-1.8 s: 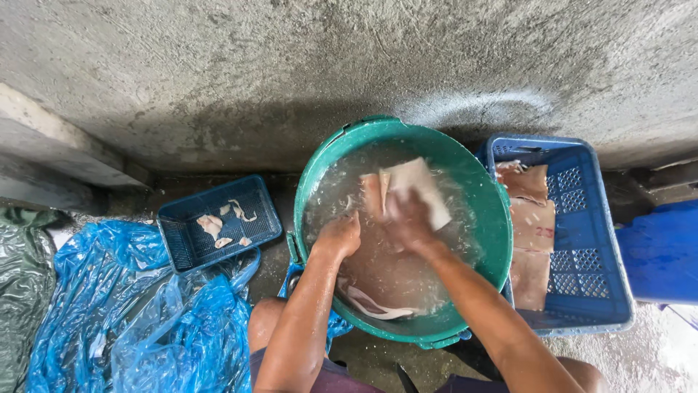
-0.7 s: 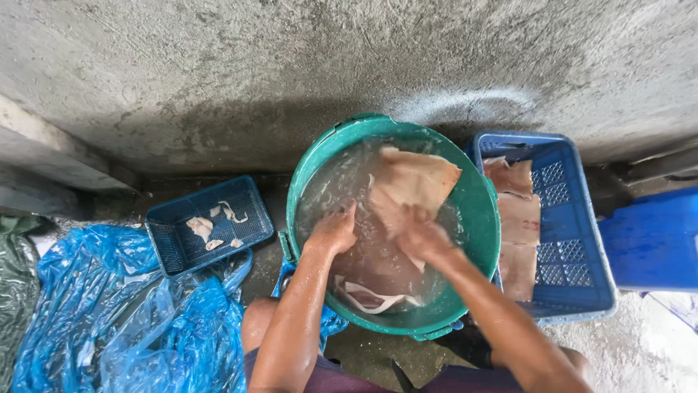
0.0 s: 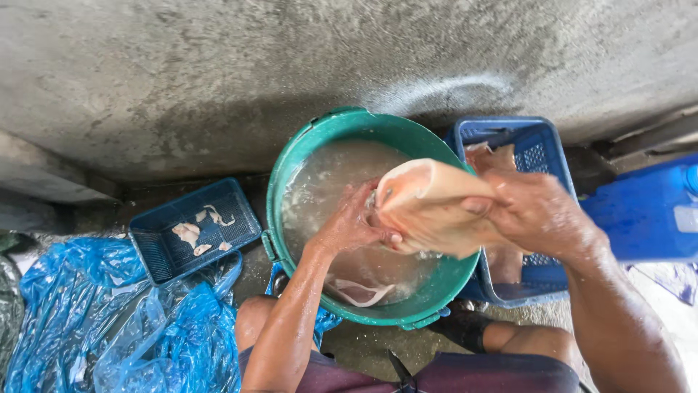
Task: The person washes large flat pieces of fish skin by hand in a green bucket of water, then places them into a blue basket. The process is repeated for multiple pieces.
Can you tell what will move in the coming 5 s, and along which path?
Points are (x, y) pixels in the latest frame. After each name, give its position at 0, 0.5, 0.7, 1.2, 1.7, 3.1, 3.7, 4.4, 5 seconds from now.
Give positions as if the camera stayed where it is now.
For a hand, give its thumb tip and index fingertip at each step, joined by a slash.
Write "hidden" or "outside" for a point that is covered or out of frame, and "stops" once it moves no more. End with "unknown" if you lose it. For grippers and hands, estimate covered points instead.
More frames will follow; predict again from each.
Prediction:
pale rectangular fish skin: (431, 207) (469, 224) (508, 206) (544, 231) (508, 223) stops
large pale fish skin: (360, 291) (360, 291) (360, 291) hidden hidden (383, 276) (371, 220) (367, 209) (350, 267)
left hand: (399, 242)/(381, 176) (445, 241)/(446, 214) (474, 219)/(475, 202) (522, 218)/(521, 204) (527, 205)/(529, 168) (358, 209)/(357, 210) (354, 223)/(357, 205) (359, 232)/(342, 220) (338, 233)/(338, 233)
right hand: (466, 206)/(473, 195) (508, 201)/(540, 214) (587, 187)/(607, 205) (607, 228)/(605, 250) (572, 222)/(571, 226) (393, 267)/(384, 263) (382, 182)/(396, 156) (377, 201)/(400, 175) (351, 235)/(359, 222)

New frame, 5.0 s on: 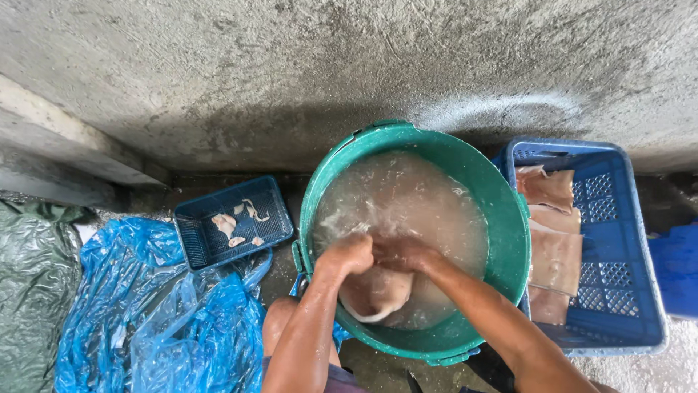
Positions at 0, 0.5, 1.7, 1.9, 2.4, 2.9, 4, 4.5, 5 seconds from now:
large pale fish skin: (376, 286) (388, 297) (412, 236) (419, 245) (450, 270) (406, 240) (427, 219) (391, 203) (386, 208)
left hand: (367, 253)/(367, 251) (380, 238)/(374, 223) (371, 244)/(362, 219) (371, 246)/(361, 218) (400, 278)/(414, 221) (378, 242)/(377, 233) (392, 259)/(390, 232) (357, 238)/(357, 220) (383, 243)/(349, 180)
right hand: (380, 254)/(391, 240) (404, 285)/(402, 266) (407, 250)/(412, 229) (413, 290)/(407, 261) (477, 282)/(463, 262) (414, 208)/(422, 185) (429, 233)/(424, 219) (386, 241)/(383, 217) (403, 204)/(402, 201)

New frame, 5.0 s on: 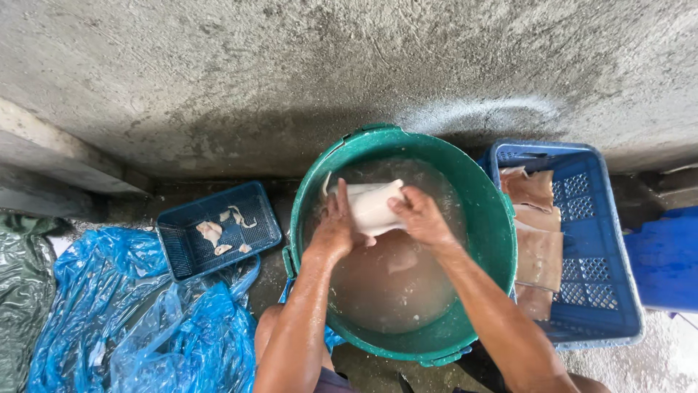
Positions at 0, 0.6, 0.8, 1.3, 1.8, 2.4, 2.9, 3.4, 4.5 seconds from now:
pale rectangular fish skin: (539, 258) (539, 258) (539, 258) (539, 258) (539, 258) (539, 258) (539, 258) (539, 258) (542, 225)
large pale fish skin: (374, 207) (392, 205) (395, 209) (413, 191) (397, 208) (553, 256) (493, 284) (584, 247) (511, 179)
large blue plastic basket: (564, 243) (564, 243) (564, 243) (564, 243) (564, 243) (564, 243) (564, 243) (564, 243) (523, 224)
left hand: (372, 243)/(337, 181) (347, 238)/(348, 204) (344, 238)/(347, 203) (371, 230)/(346, 187) (371, 254)/(359, 204) (470, 251)/(467, 233) (449, 257)/(449, 242) (551, 221)/(546, 203) (473, 218)/(460, 216)
right hand: (390, 203)/(389, 200) (376, 258)/(375, 221) (383, 239)/(376, 224) (448, 179)/(456, 158) (409, 243)/(404, 237) (604, 239)/(614, 225) (555, 292)/(562, 282) (639, 266)/(632, 257) (564, 223)/(569, 222)

